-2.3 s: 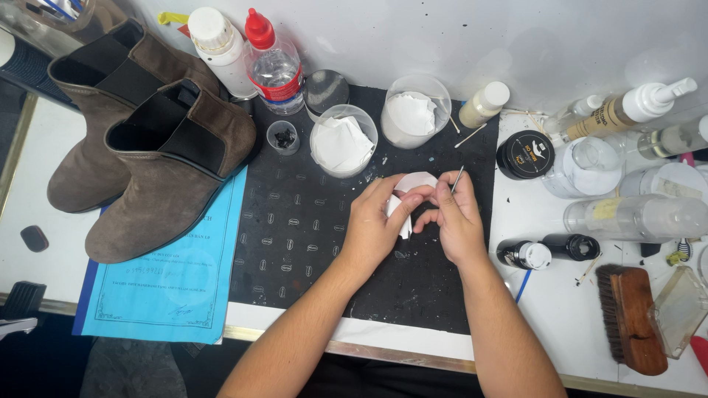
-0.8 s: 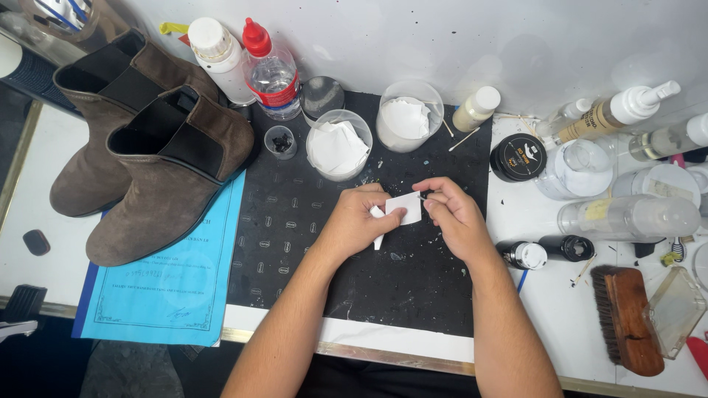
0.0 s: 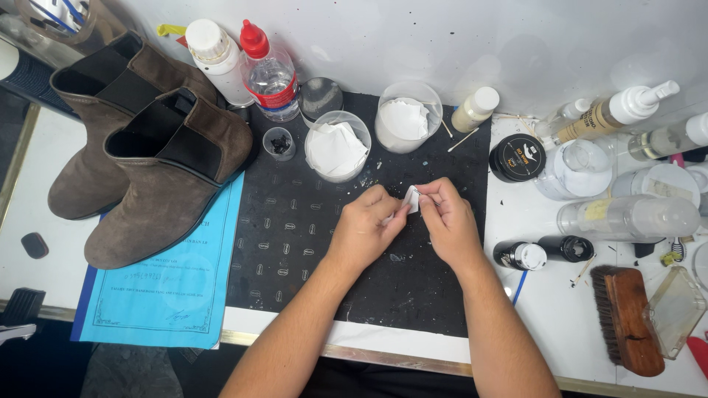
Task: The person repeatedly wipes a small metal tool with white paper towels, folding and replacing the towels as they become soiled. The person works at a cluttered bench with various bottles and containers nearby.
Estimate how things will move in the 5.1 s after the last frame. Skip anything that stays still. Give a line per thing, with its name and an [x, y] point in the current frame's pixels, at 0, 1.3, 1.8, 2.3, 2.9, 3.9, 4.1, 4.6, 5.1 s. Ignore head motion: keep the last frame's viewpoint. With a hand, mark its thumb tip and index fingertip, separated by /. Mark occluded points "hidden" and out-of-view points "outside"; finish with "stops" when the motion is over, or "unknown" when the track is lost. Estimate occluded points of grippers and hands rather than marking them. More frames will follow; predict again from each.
small thin metal tool: [421, 199] [413, 197] [409, 206] [429, 190] [428, 197] hidden hidden hidden [422, 190]
bunch of white paper towel squares: [407, 203] [335, 185] [385, 211] [397, 196] [402, 208] [408, 203] [413, 200] [404, 205] [386, 194]
left hand: [406, 211]/[401, 206] [353, 162]/[330, 149] [399, 190]/[383, 193] [406, 199]/[403, 191] [405, 203]/[401, 194] [407, 209]/[403, 203] [412, 217]/[410, 207] [412, 205]/[409, 196] [389, 187]/[385, 180]
right hand: [423, 197]/[418, 192] [415, 203]/[414, 187] [412, 208]/[402, 198] [429, 191]/[427, 189] [425, 201]/[417, 194] [421, 195]/[414, 192] [419, 195]/[415, 192] [422, 191]/[413, 185] [424, 195]/[417, 182]

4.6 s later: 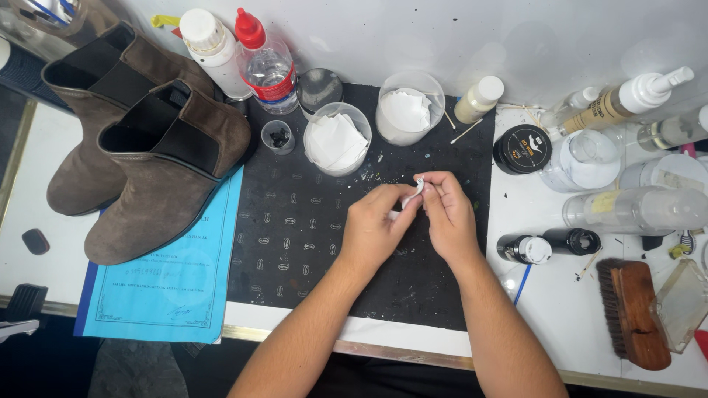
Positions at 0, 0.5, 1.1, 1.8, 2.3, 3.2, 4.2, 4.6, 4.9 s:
small thin metal tool: hidden [426, 184] [426, 187] [432, 203] [447, 198] [439, 186] [425, 180] [425, 186] [426, 200]
bunch of white paper towel squares: [407, 200] [389, 189] [301, 145] [375, 183] [408, 183] [415, 191] [359, 190] [375, 183] [387, 178]
clear plastic cup of paper squares: [337, 139] [337, 139] [322, 150] [314, 153] stops
left hand: [416, 200]/[412, 191] [392, 182]/[387, 175] [312, 141]/[295, 120] [394, 159]/[386, 167] [414, 178]/[416, 175] [424, 190]/[426, 176] [369, 178]/[367, 172] [313, 151]/[281, 127] [414, 162]/[403, 157]
right hand: [426, 186]/[417, 179] [428, 190]/[421, 176] [422, 192]/[419, 181] [412, 204]/[414, 199] [440, 198]/[445, 177] [438, 189]/[435, 183] [428, 187]/[425, 174] [429, 187]/[426, 183] [411, 209]/[414, 196]

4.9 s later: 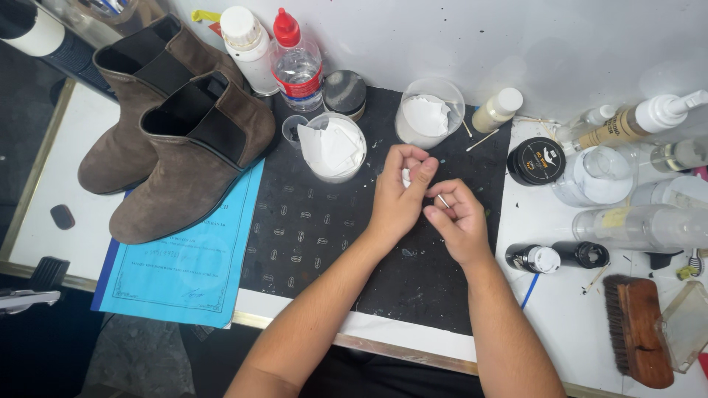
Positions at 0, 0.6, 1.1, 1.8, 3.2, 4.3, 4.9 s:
small thin metal tool: [442, 201] [460, 196] [469, 186] [462, 186] [468, 180] [445, 192] [440, 192]
bunch of white paper towel squares: [406, 177] [430, 188] [433, 185] [432, 187] [434, 193] [386, 181] [413, 191]
left hand: [434, 162]/[423, 157] [434, 168]/[424, 162] [445, 185]/[441, 173] [444, 189]/[433, 183] [441, 194]/[440, 189] [400, 174]/[386, 168] [432, 192]/[424, 181]
right hand: [427, 209]/[430, 196] [443, 191]/[443, 189] [464, 186]/[461, 181] [460, 191]/[458, 180] [468, 180]/[462, 173] [451, 194]/[444, 178] [441, 196]/[434, 187]

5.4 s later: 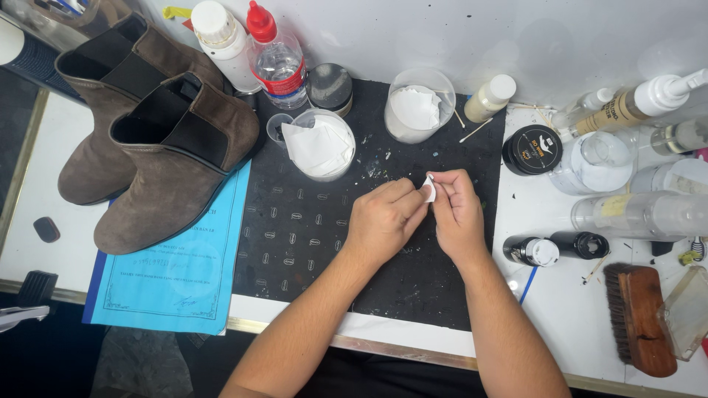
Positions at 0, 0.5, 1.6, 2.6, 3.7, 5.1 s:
small thin metal tool: hidden hidden [441, 194] [449, 181] hidden [439, 204]
bunch of white paper towel squares: [427, 191] [429, 184] [406, 187] [420, 187] [436, 187] [403, 181]
left hand: [426, 202]/[428, 190] [424, 201]/[422, 192] [427, 171]/[421, 162] [423, 181]/[423, 172] [435, 195]/[442, 180] [425, 163]/[410, 171]
right hand: [434, 187]/[430, 180] [442, 177]/[434, 171] [433, 201]/[434, 181] [447, 186]/[442, 176] [445, 184]/[441, 175] [414, 213]/[418, 198]

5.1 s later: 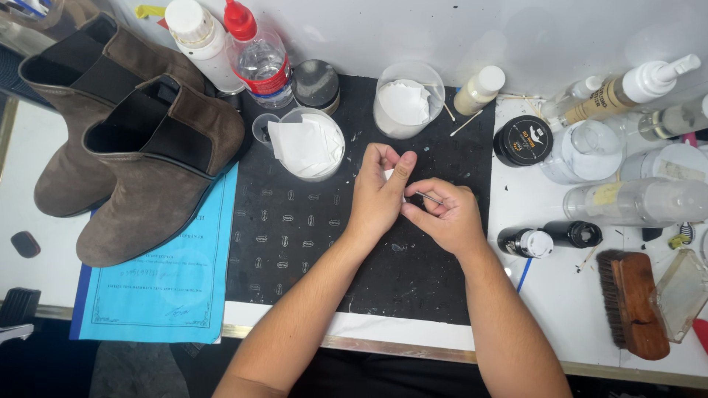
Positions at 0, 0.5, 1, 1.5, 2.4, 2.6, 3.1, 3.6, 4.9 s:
small thin metal tool: [428, 198] [439, 190] [452, 182] [450, 186] [446, 173] [443, 175] [441, 175] [434, 177] [423, 177]
bunch of white paper towel squares: [391, 176] [404, 186] [407, 180] [410, 187] [411, 186] [411, 186] [409, 186] [426, 180] [266, 175]
left hand: [412, 156]/[397, 165] [409, 157]/[402, 164] [418, 175]/[414, 159] [425, 187]/[427, 162] [419, 177]/[416, 168] [417, 178]/[414, 168] [418, 176]/[414, 168] [424, 193]/[425, 181] [290, 158]/[258, 134]
right hand: [403, 208]/[406, 192] [422, 189]/[422, 184] [436, 181]/[441, 167] [425, 184]/[428, 174] [448, 180]/[447, 166] [447, 180]/[443, 163] [440, 180]/[438, 171] [437, 179]/[433, 171] [425, 186]/[426, 167]

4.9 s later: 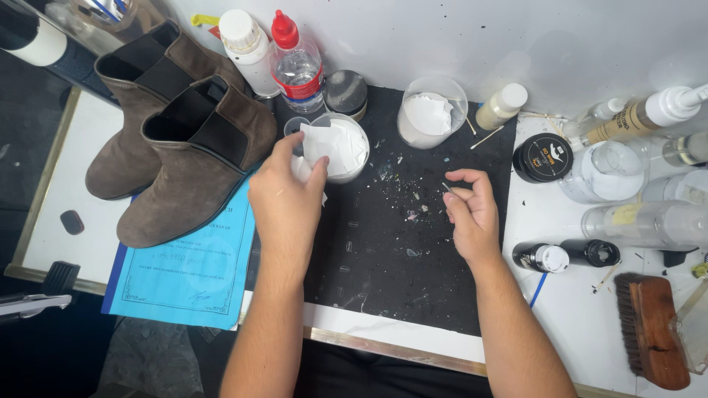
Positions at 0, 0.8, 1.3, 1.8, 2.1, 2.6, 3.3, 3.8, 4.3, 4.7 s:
small thin metal tool: [447, 188] [457, 188] [456, 189] [454, 185] [454, 186] [484, 174] [467, 176] [454, 178] [456, 186] [457, 186]
bunch of white paper towel squares: [303, 172] [429, 189] [427, 188] [429, 195] [429, 200] [418, 188] [436, 188] [424, 189] [429, 196] [427, 197]
single white paper towel square: hidden hidden hidden hidden hidden [459, 167] [335, 145] [345, 149] stops
left hand: [326, 159]/[299, 135] [441, 183]/[436, 159] [440, 180]/[432, 167] [450, 188]/[446, 179] [451, 191]/[449, 184] [425, 177]/[423, 171] [427, 188]/[421, 177] [427, 179]/[428, 169] [436, 185]/[433, 177] [439, 188]/[430, 180]
right hand: [448, 197]/[451, 178] [457, 191]/[457, 177] [456, 193]/[456, 184] [456, 189]/[456, 183] [456, 187]/[457, 181] [483, 178]/[485, 173] [341, 162]/[334, 149] [461, 179]/[457, 172] [459, 190]/[454, 170] [459, 188]/[454, 182]

